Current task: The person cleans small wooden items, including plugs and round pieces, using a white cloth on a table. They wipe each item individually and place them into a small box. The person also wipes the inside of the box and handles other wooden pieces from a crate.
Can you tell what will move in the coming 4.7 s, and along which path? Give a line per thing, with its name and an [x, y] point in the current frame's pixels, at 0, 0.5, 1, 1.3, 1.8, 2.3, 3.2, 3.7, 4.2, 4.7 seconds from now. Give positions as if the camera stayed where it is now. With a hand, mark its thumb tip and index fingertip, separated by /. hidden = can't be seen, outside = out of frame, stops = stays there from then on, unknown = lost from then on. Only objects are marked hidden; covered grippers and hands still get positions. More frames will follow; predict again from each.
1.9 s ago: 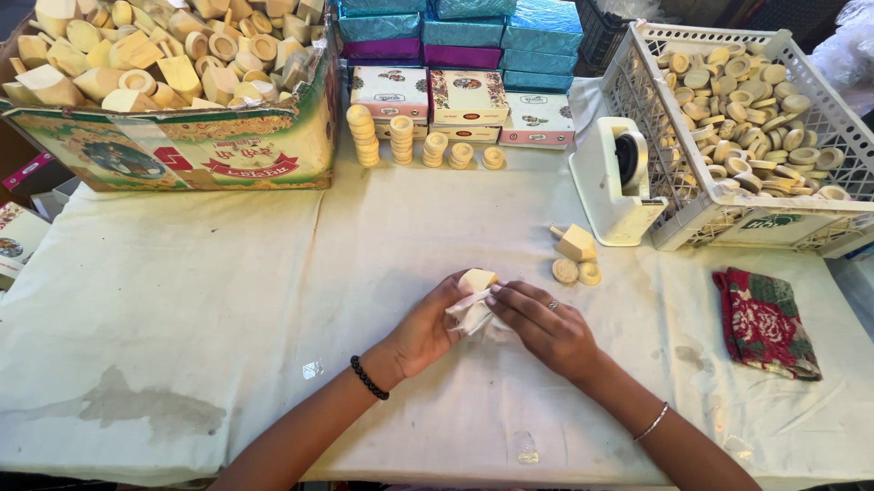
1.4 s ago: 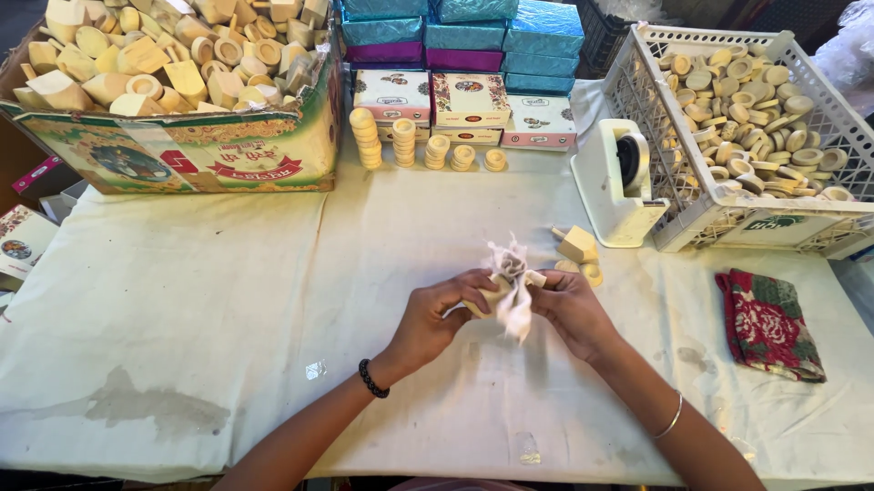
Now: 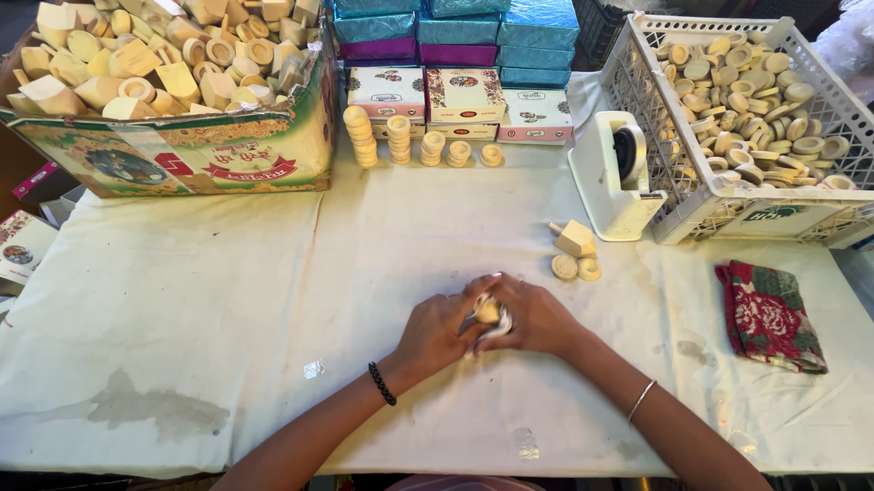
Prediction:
white cloth: [497, 319] [516, 294] [494, 255] [476, 267] [476, 309] [506, 304] [475, 302] [468, 316] [504, 310] [500, 264]
wooden spinning top: [488, 312] [467, 302] [467, 302] hidden hidden hidden hidden hidden hidden hidden
left hand: [490, 332]/[489, 268] [498, 342]/[485, 271] [444, 269]/[450, 261] [476, 310]/[483, 299] [446, 279]/[449, 285] [465, 304]/[460, 282] [420, 321]/[430, 331] [425, 283]/[438, 280] [444, 286]/[454, 280] [489, 328]/[495, 309]
right hand: [481, 346]/[481, 285] [527, 288]/[517, 246] [530, 263]/[553, 212] [497, 320]/[486, 289] [506, 328]/[517, 314] [530, 281]/[517, 269] [521, 321]/[529, 310] [480, 322]/[477, 288] [509, 278]/[510, 271] [524, 255]/[511, 246]

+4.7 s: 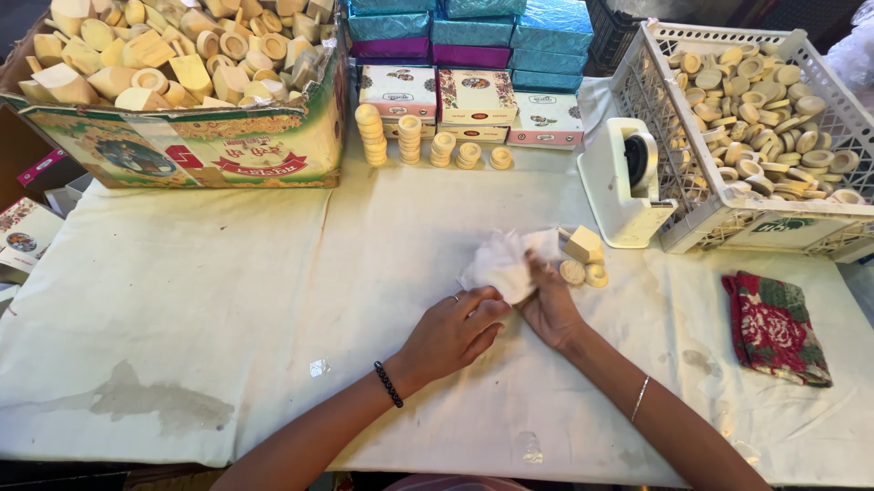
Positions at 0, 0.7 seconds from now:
white cloth: [508, 265] [485, 286]
left hand: [497, 329]/[503, 310] [476, 304]/[469, 279]
right hand: [532, 256]/[519, 247] [491, 300]/[493, 255]

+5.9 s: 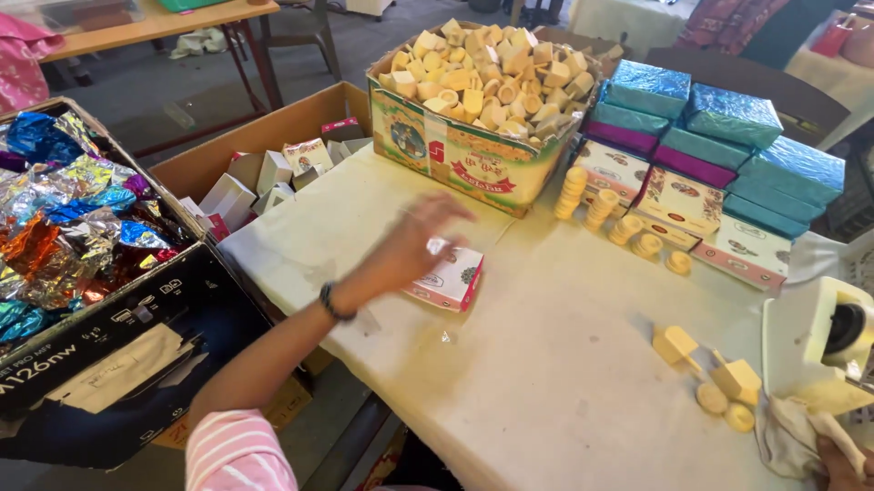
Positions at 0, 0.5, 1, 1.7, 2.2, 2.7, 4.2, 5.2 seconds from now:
white cloth: [792, 439] [607, 344] [471, 336] [480, 299] [490, 305] [605, 321] [580, 329] [621, 412]
printed pink and white box lid: [445, 274] [445, 274] [429, 271] [444, 244] [460, 250] [580, 260] [585, 349] [579, 353]
white box base: hidden hidden hidden [441, 270] [451, 275] [454, 256] [428, 259] [428, 259]
right hand: [813, 424]/[822, 418] [598, 325]/[596, 314] [454, 316]/[447, 260] [471, 288]/[472, 241] [485, 299]/[488, 250] [611, 331]/[614, 272] [537, 376]/[543, 330] [608, 383]/[612, 343]

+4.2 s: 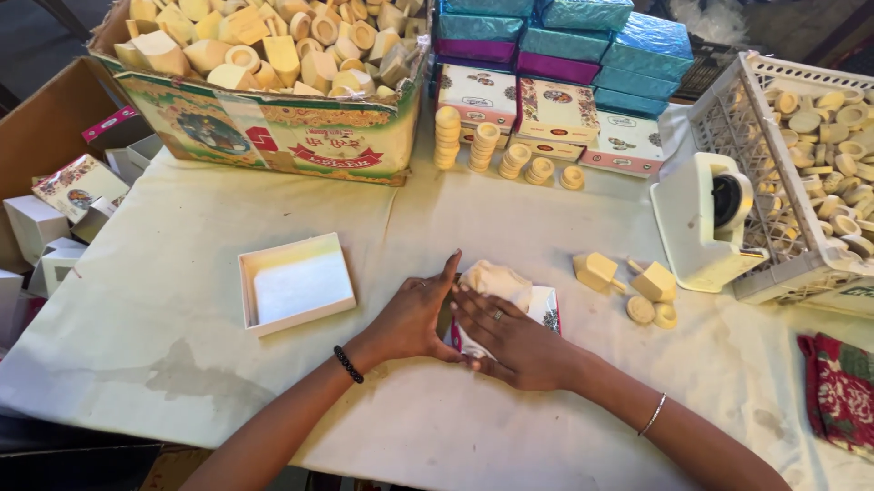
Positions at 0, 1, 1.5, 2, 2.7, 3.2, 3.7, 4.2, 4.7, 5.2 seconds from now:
white cloth: [494, 293] [563, 365] [495, 281] [491, 334] [642, 309] [533, 279] [444, 299] [465, 277] [485, 257] [503, 288]
printed pink and white box lid: [508, 319] [503, 323] [510, 317] [507, 314] [520, 313] [475, 283] stops
left hand: [469, 369]/[453, 251] [465, 371]/[459, 262] [468, 369]/[451, 253] [464, 366]/[456, 255] [471, 308]/[456, 309] [450, 298]/[425, 230] [453, 329]/[422, 229] stops
right hand: [470, 366]/[457, 310] [541, 340]/[530, 294] [468, 355]/[468, 282] [528, 379]/[466, 352] [648, 295]/[644, 279] [540, 279]/[522, 268] [468, 309]/[443, 306] [457, 274]/[434, 274] [501, 267]/[482, 263] [521, 301]/[504, 303]

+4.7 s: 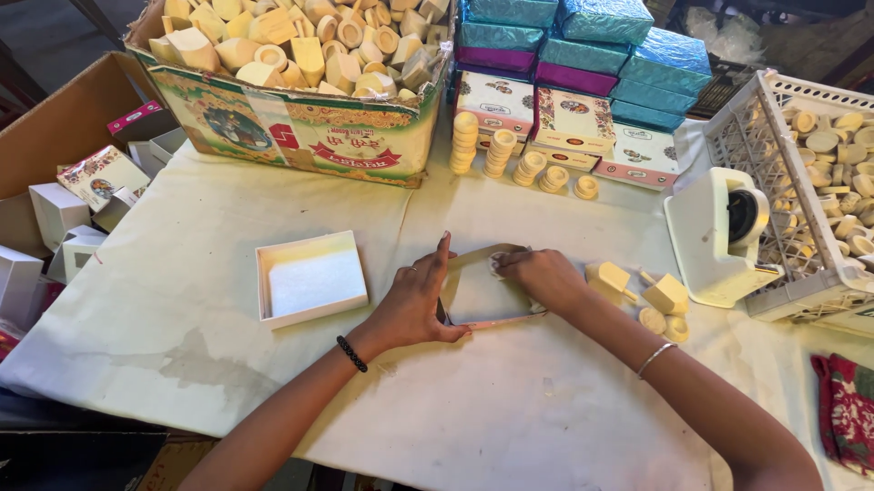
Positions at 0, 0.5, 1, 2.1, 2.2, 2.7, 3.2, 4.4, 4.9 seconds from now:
white cloth: [501, 266] [519, 297] [578, 268] [560, 370] [560, 373] [555, 372] [557, 371] [580, 347] [577, 340]
printed pink and white box lid: [489, 286] [490, 289] [499, 288] [499, 293] [501, 294] [498, 293] [499, 294] [417, 233] [417, 228]
left hand: [468, 335]/[442, 235] [469, 334]/[446, 236] [469, 354]/[457, 244] [438, 255]/[439, 231] [438, 255]/[444, 230] [446, 253]/[450, 230] [449, 256]/[452, 233] [396, 283]/[355, 193] [337, 247]/[344, 182]
right hand: [517, 276]/[498, 272] [536, 312]/[519, 312] [570, 250]/[555, 238] [557, 350]/[576, 261] [555, 351]/[575, 262] [550, 350]/[562, 259] [551, 350]/[562, 258] [582, 323]/[575, 252] [580, 318]/[577, 249]

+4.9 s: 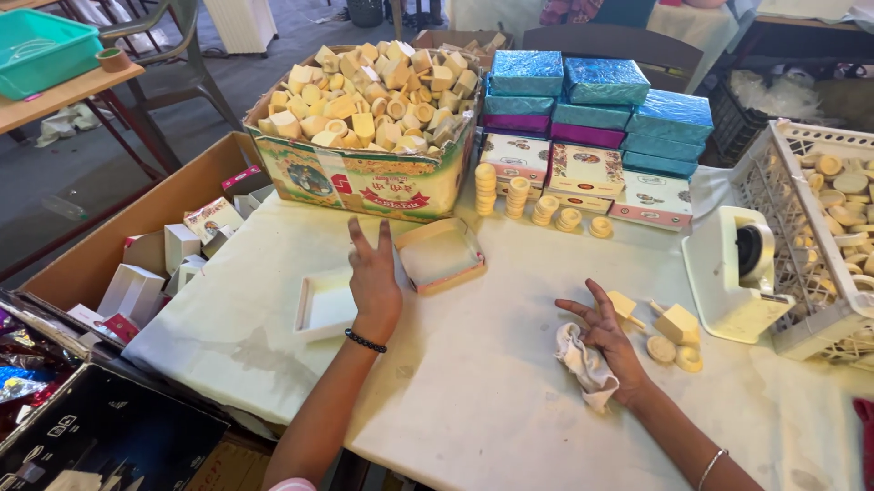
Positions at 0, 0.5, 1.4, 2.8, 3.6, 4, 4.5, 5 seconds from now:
white cloth: [586, 366] [600, 330] [552, 311] [573, 388] [606, 347] [603, 340] [563, 382] [507, 344]
white box base: [329, 306] [529, 307] [544, 335] [535, 319] [538, 316] [537, 320] [519, 321] [534, 322]
left hand: [374, 272]/[382, 219] [510, 346]/[518, 329] [517, 358]/[527, 361] [492, 351]/[501, 357] [519, 348]/[520, 343] [377, 226]/[376, 214] [486, 352]/[491, 278] [501, 368]/[499, 284]
right hand: [586, 343]/[586, 280] [614, 315]/[610, 293] [592, 340]/[562, 315] [551, 364]/[550, 346] [545, 364]/[557, 362] [544, 364]/[553, 361] [557, 356]/[547, 342] [521, 382]/[500, 347]

